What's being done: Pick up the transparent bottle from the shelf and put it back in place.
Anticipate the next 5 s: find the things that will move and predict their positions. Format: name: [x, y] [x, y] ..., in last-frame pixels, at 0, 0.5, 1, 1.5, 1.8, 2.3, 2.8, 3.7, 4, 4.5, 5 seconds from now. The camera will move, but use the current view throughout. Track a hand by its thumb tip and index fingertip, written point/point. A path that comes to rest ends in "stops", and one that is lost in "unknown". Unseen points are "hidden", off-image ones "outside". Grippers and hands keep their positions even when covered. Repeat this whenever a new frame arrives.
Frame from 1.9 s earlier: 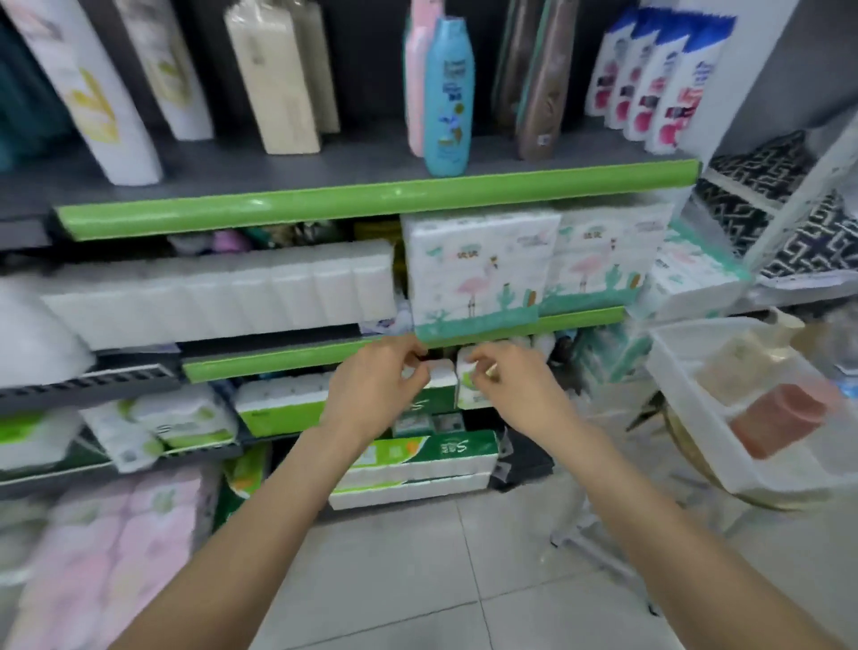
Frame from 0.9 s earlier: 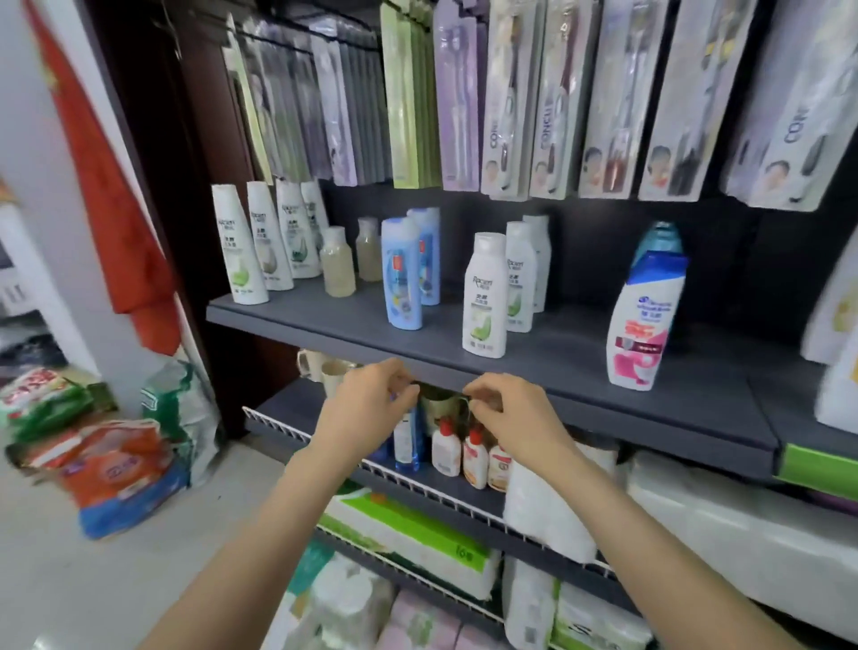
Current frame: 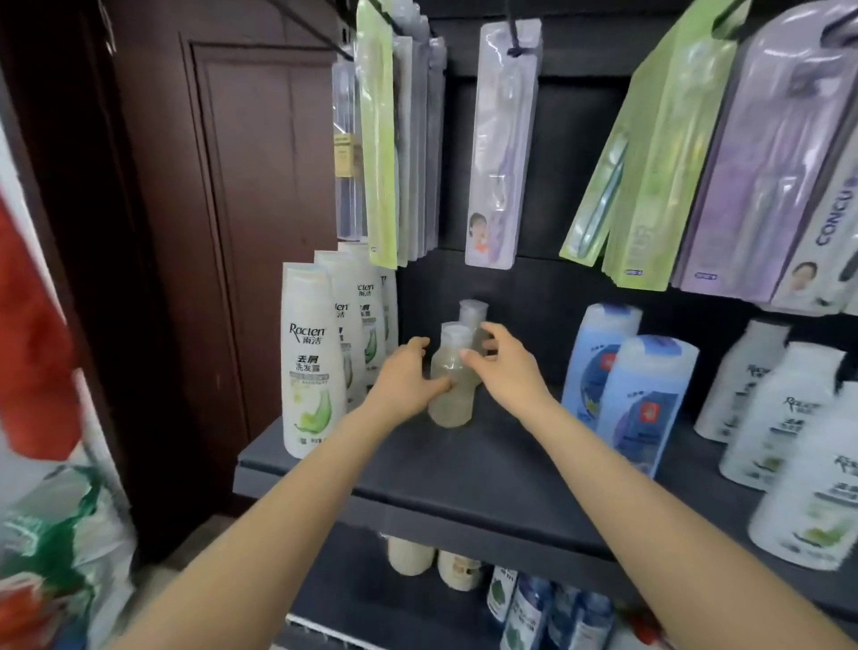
small transparent bottle: [473, 328] [473, 328] [473, 328] [473, 328] [473, 328] [473, 328] [473, 328] [471, 336] [472, 336] [496, 365] [504, 407]
left hand: [454, 381]/[425, 338] [461, 394]/[439, 346] [430, 405]/[427, 339] [421, 414]/[431, 341] [446, 397]/[436, 375] [440, 382]/[447, 383] [455, 380]/[443, 339] [463, 363]/[460, 327] [462, 363]/[459, 329] [461, 364]/[462, 328] [463, 375]/[449, 323]
right hand: [462, 349]/[476, 324] [470, 330]/[477, 321] [517, 358]/[507, 330] [526, 356]/[514, 329] [518, 344]/[502, 327] [498, 329]/[496, 322] [456, 341]/[449, 319] [475, 300]/[475, 293] [463, 306]/[470, 301] [494, 311]/[500, 303] [508, 340]/[510, 339]

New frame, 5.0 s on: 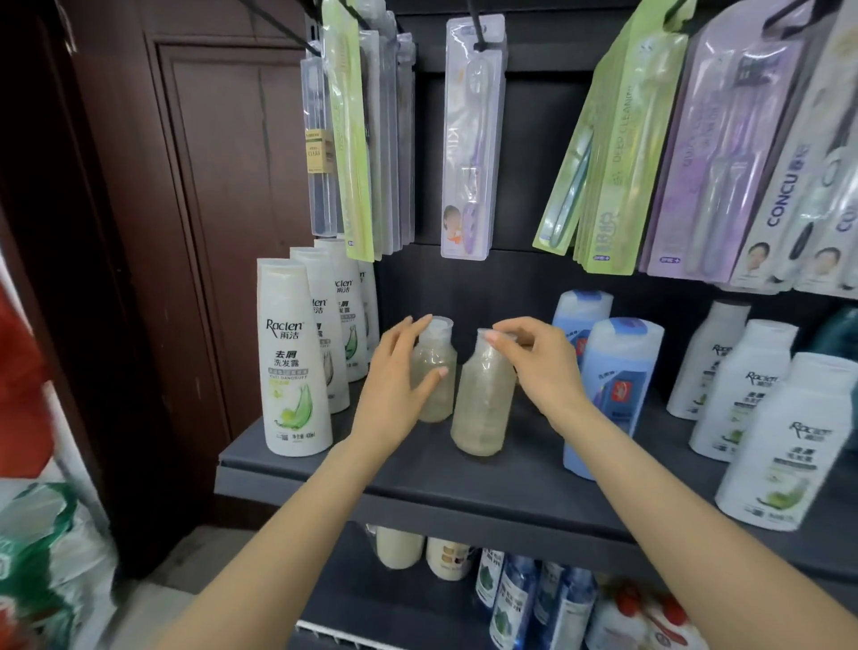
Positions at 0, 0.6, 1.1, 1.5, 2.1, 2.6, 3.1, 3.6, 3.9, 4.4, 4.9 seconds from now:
small transparent bottle: [433, 371] [457, 376] [457, 376] [457, 376] [457, 376] [431, 358] [429, 358] [430, 363] [429, 368] [429, 370] [424, 391]
small transparent bottle: [485, 395] [465, 391] [492, 378] [490, 381] [486, 377] [482, 357] [466, 342] [466, 342] [460, 340] [459, 322] [459, 322]
left hand: [444, 365]/[429, 315] [446, 416]/[436, 370] [438, 398]/[446, 358] [465, 416]/[455, 352] [448, 383]/[451, 370] [448, 362]/[440, 317] [445, 362]/[438, 319] [445, 360]/[439, 317] [445, 361]/[437, 318] [440, 353]/[424, 291] [302, 384]/[310, 350]
right hand: [486, 329]/[489, 329] [521, 340]/[508, 333] [552, 376]/[544, 348] [561, 359]/[549, 335] [498, 317]/[502, 301] [477, 315]/[478, 300] [463, 307]/[463, 293] [461, 311]/[460, 294] [459, 311]/[448, 296] [460, 331]/[455, 313] [391, 364]/[379, 334]

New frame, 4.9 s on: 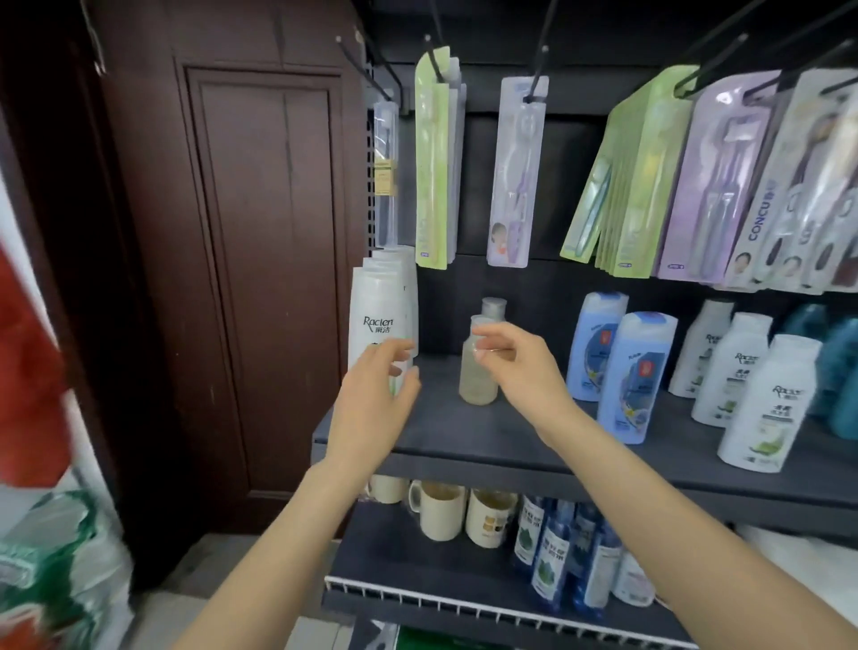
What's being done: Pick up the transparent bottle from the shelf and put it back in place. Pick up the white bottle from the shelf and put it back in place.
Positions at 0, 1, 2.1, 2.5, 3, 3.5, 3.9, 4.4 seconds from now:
white Racien shampoo bottle with light green graphic: [378, 332] [363, 352] [366, 339] [361, 347] [355, 341] [336, 340] [336, 345] [352, 346]
left hand: [413, 365]/[415, 339] [362, 363]/[369, 313] [305, 374]/[317, 298] [299, 390]/[319, 315] [297, 361]/[326, 350] [330, 375]/[338, 287] [335, 374]/[346, 296] [355, 365]/[333, 282]
right hand: [480, 348]/[467, 325] [331, 300]/[365, 266] [398, 323]/[428, 311] [396, 330]/[416, 310] [380, 301]/[408, 270] [362, 279]/[382, 252] [345, 290]/[373, 250] [358, 316]/[370, 269]

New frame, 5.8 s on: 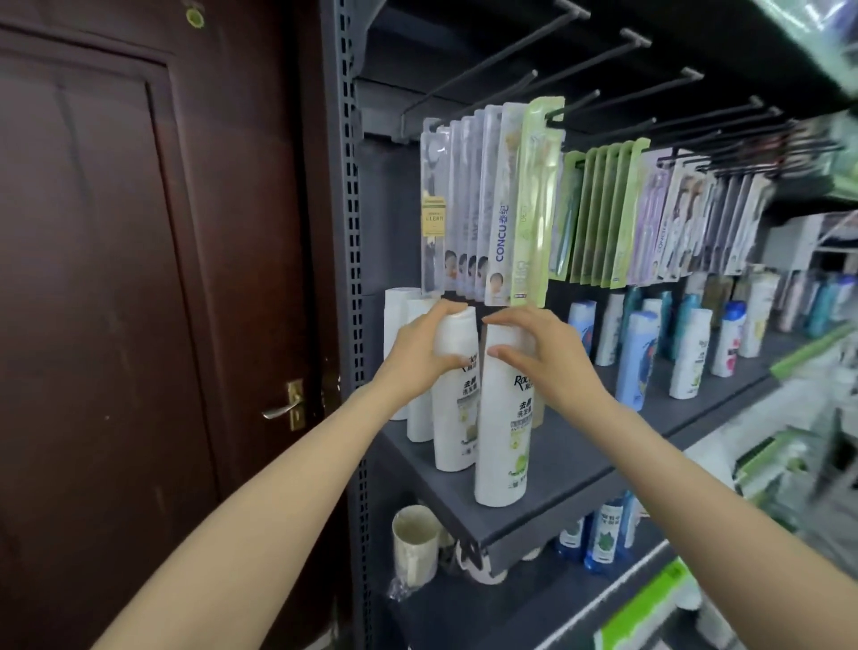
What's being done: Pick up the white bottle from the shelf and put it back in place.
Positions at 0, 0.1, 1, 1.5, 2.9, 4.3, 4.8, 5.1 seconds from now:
white Racien shampoo bottle with yellow graphic: [456, 390] [457, 391] [161, 482] [130, 490] [307, 377] [441, 385] stops
white Racien shampoo bottle with dark green graphic: [420, 375] [420, 375] [420, 375] [420, 375] [420, 375] [420, 368] [410, 369] [376, 377]
left hand: [473, 357]/[467, 307] [467, 358]/[459, 307] [143, 425]/[111, 408] [89, 473]/[106, 425] [297, 325]/[273, 278] [411, 309]/[412, 283] [410, 330]/[396, 298] [378, 333]/[371, 295]
right hand: [488, 348]/[482, 318] [490, 348]/[482, 315] [286, 517]/[293, 412] [278, 450]/[280, 425] [380, 438]/[384, 383] [448, 328]/[446, 295] [450, 332]/[445, 300] [438, 328]/[428, 294]

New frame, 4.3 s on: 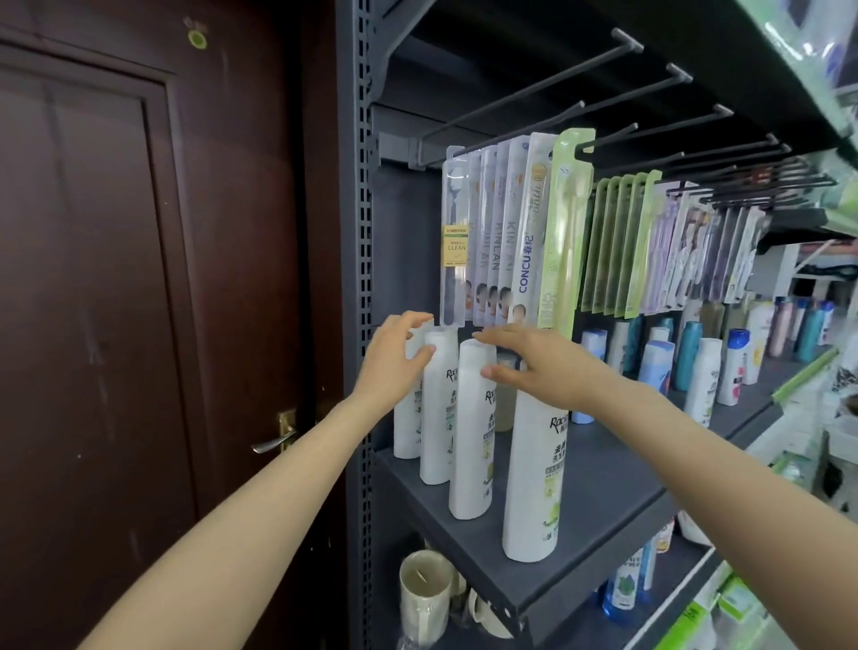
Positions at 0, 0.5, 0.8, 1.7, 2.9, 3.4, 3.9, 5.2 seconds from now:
white Racien shampoo bottle with dark green graphic: [438, 405] [427, 406] [393, 418] [198, 530] [220, 541] [212, 538] [189, 508] [426, 412]
left hand: [433, 343]/[433, 315] [431, 366]/[416, 331] [401, 371]/[393, 330] [73, 494]/[79, 461] [79, 562]/[74, 497] [77, 548]/[57, 497] [91, 434]/[110, 449] [440, 361]/[434, 335]
right hand: [478, 366]/[473, 329] [480, 371]/[471, 335] [470, 367]/[456, 329] [286, 611]/[263, 512] [338, 522]/[337, 462] [323, 537]/[331, 462] [273, 567]/[283, 499] [480, 370]/[465, 338]

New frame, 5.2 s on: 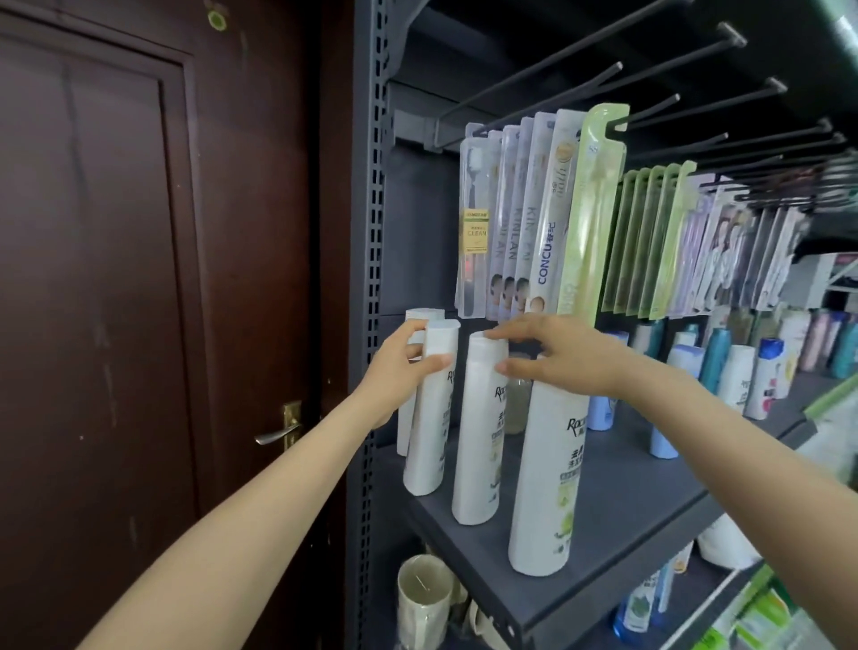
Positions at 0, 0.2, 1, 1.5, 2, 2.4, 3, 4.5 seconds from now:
white Racien shampoo bottle with dark green graphic: [413, 382] [413, 382] [415, 381] [408, 381] [374, 386] [270, 414] [139, 513] [130, 496]
left hand: [449, 354]/[444, 326] [451, 349]/[444, 327] [410, 317]/[418, 303] [422, 337]/[419, 311] [379, 339]/[370, 318] [220, 351]/[200, 324] outside/[5, 465] [6, 459]/[36, 462]
right hand: [492, 364]/[477, 330] [492, 364]/[477, 328] [477, 339]/[468, 319] [474, 345]/[462, 328] [443, 346]/[433, 325] [304, 477]/[292, 391] [211, 563]/[204, 482] [204, 530]/[231, 428]

